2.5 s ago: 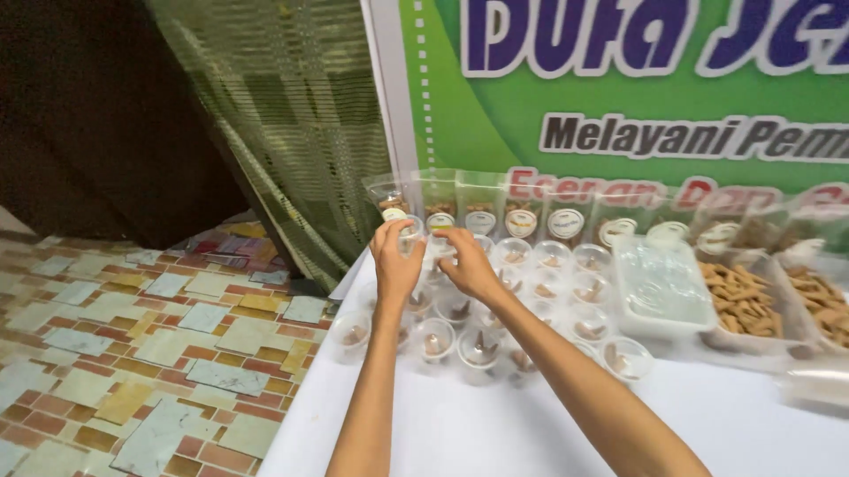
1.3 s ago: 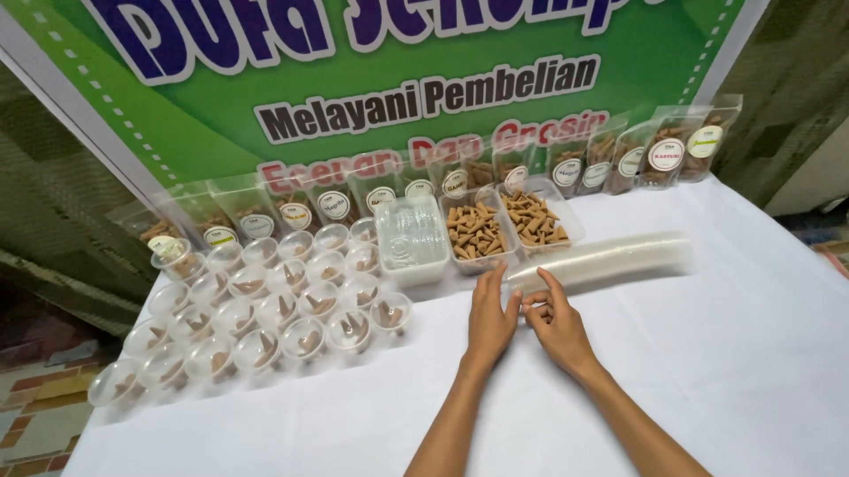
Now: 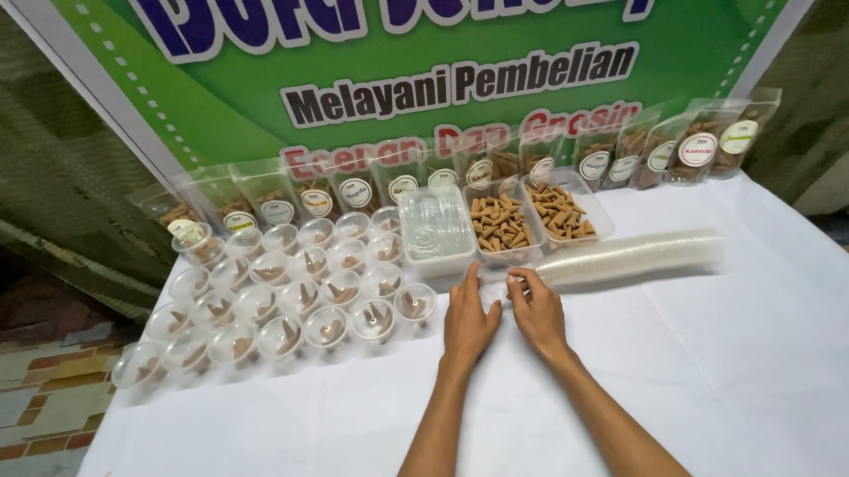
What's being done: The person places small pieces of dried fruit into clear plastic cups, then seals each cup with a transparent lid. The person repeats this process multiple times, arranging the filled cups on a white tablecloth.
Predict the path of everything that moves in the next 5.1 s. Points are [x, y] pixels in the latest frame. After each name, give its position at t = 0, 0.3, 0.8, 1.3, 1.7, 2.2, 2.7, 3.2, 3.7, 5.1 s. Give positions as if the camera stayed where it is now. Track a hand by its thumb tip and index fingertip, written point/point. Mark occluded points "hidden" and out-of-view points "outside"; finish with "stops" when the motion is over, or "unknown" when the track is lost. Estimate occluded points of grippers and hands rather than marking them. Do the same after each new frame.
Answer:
right hand: [511, 278]/[508, 275] [509, 283]/[505, 278] [510, 254]/[508, 246] [484, 248]/[490, 257] [490, 249]/[495, 251] [492, 282]/[491, 283] [490, 287]/[490, 288] [491, 288]/[489, 288] [517, 251]/[510, 246] [504, 246]/[504, 243]

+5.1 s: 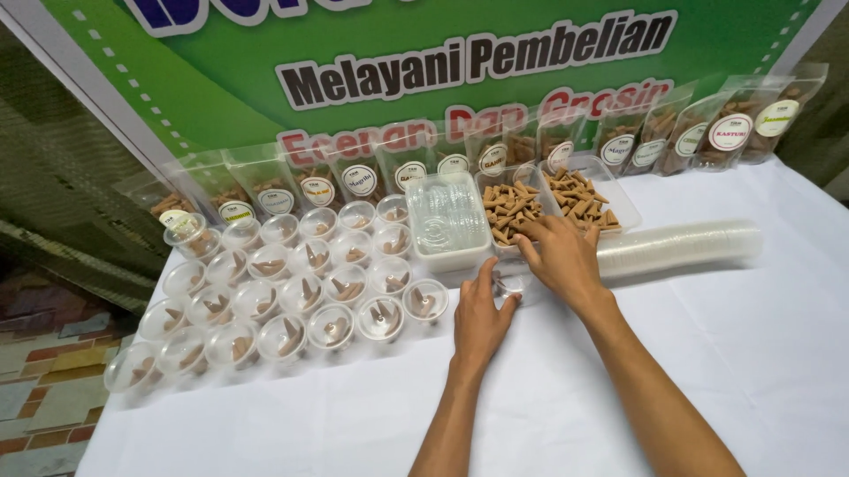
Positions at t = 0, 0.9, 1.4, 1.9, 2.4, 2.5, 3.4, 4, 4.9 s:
right hand: [522, 236]/[521, 232] [515, 278]/[492, 265] [516, 278]/[493, 264] [512, 274]/[497, 262] [505, 241]/[511, 228] [501, 242]/[508, 231] [496, 237]/[509, 232] [529, 270]/[516, 265] [511, 286]/[511, 281]

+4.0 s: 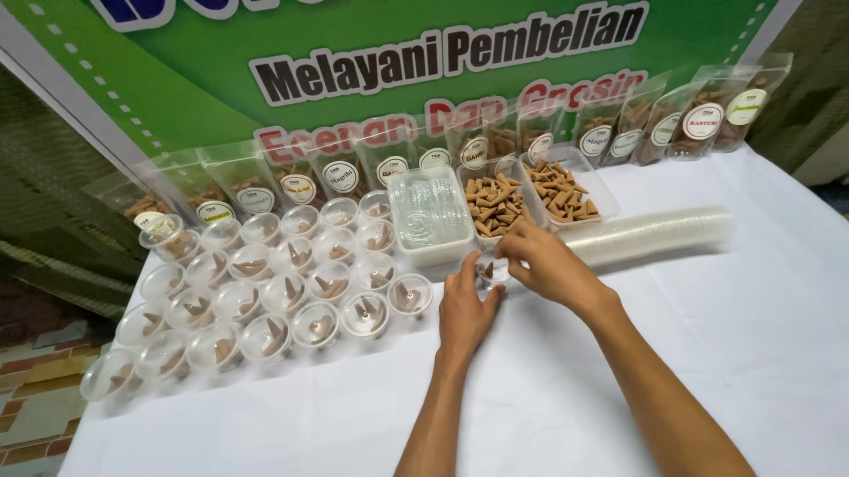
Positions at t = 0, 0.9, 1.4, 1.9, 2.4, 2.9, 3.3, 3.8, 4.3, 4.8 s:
small clear plastic cup: [490, 273] [487, 277] [490, 273] [489, 272] [491, 272] [490, 270] [490, 271] [483, 269] [476, 270] [472, 273]
left hand: [501, 290]/[478, 253] [497, 292]/[480, 253] [501, 291]/[481, 253] [500, 291]/[477, 252] [499, 291]/[477, 253] [502, 288]/[478, 249] [503, 287]/[479, 250] [494, 286]/[471, 251] [480, 278]/[455, 253] [478, 282]/[454, 255]
right hand: [511, 261]/[498, 257] [495, 278]/[494, 273] [496, 258]/[495, 253] [475, 242]/[476, 239] [482, 232]/[485, 225] [508, 259]/[508, 256] [505, 267]/[504, 261] [498, 272]/[495, 266] [428, 213]/[420, 201] [409, 184]/[402, 177]

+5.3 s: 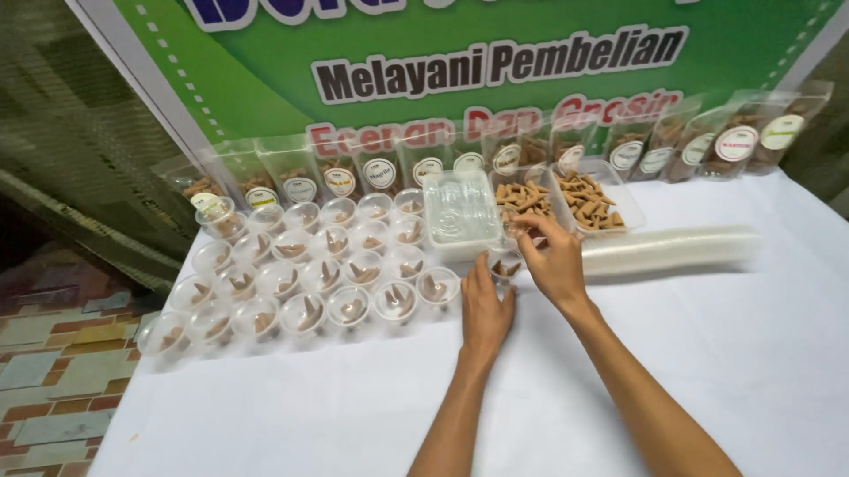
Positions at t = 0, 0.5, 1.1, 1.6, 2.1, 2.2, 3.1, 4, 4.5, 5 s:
round transparent lid: [520, 238] [517, 297] [518, 299] [517, 301] [524, 306] stops
left hand: [513, 290]/[485, 251] [512, 299]/[501, 274] [506, 292]/[499, 283] [506, 291]/[507, 287] [516, 294]/[519, 288] stops
right hand: [518, 233]/[513, 220] [537, 292]/[526, 277] [533, 288]/[532, 275] [529, 290]/[526, 277] [535, 291]/[521, 278] [536, 291]/[522, 278] [529, 290]/[522, 275] [530, 289]/[523, 272] [527, 292]/[520, 284] [528, 287]/[528, 278]

